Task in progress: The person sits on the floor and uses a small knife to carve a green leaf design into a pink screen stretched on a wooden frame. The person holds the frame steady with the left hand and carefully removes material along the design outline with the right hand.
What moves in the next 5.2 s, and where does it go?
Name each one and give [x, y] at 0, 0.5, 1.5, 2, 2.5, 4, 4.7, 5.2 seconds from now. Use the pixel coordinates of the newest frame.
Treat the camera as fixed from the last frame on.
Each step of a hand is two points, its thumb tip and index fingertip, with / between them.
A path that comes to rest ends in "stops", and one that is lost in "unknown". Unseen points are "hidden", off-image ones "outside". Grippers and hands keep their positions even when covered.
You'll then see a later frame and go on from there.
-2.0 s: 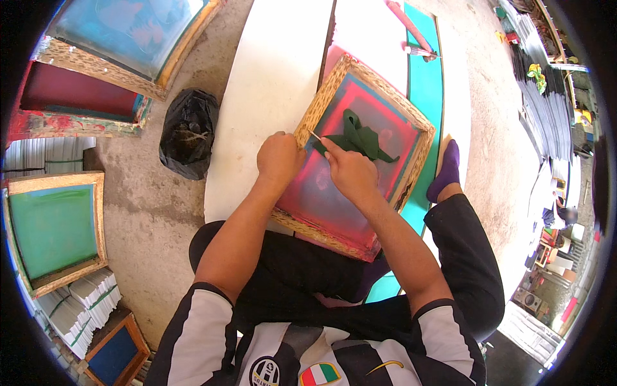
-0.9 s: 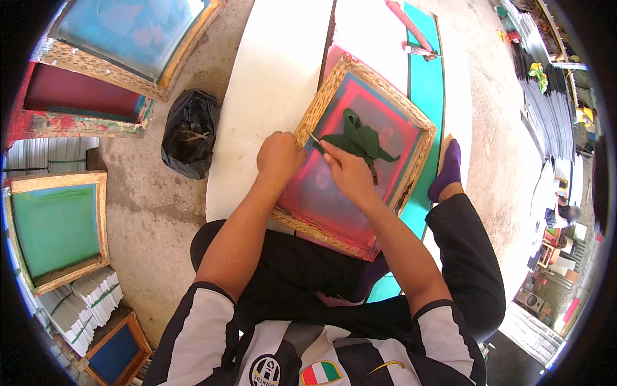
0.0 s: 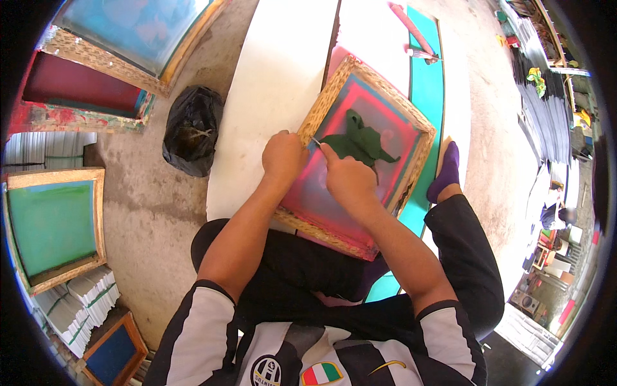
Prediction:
small knife with thin metal blade: [318, 143] [318, 145] [318, 145] [319, 146] [315, 147] [318, 151] [325, 133] [321, 132]
right hand: [328, 163]/[327, 149] [326, 162]/[322, 149] [329, 161]/[325, 147] [331, 166]/[328, 151] [322, 165]/[321, 150] [325, 163]/[319, 153] [336, 152]/[332, 135] [331, 150]/[325, 134]

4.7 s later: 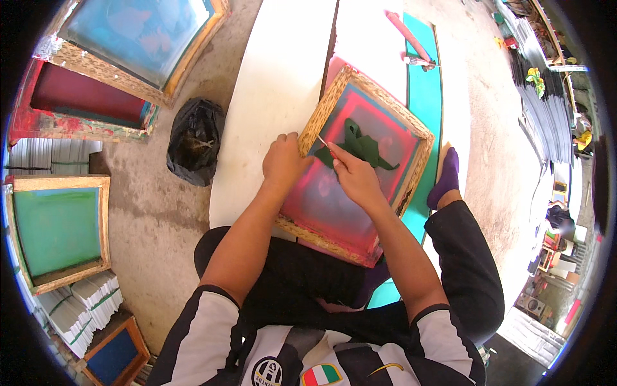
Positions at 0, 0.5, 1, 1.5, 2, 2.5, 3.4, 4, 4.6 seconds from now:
small knife with thin metal blade: [325, 143] [321, 142] [310, 130] [321, 140] stops
right hand: [335, 162]/[332, 145] [331, 159]/[325, 145] [323, 144]/[317, 133] [333, 156]/[328, 144] [333, 156]/[327, 140] [334, 153]/[329, 141] [334, 154]/[328, 143] [328, 154]/[326, 139] [334, 150]/[329, 137]

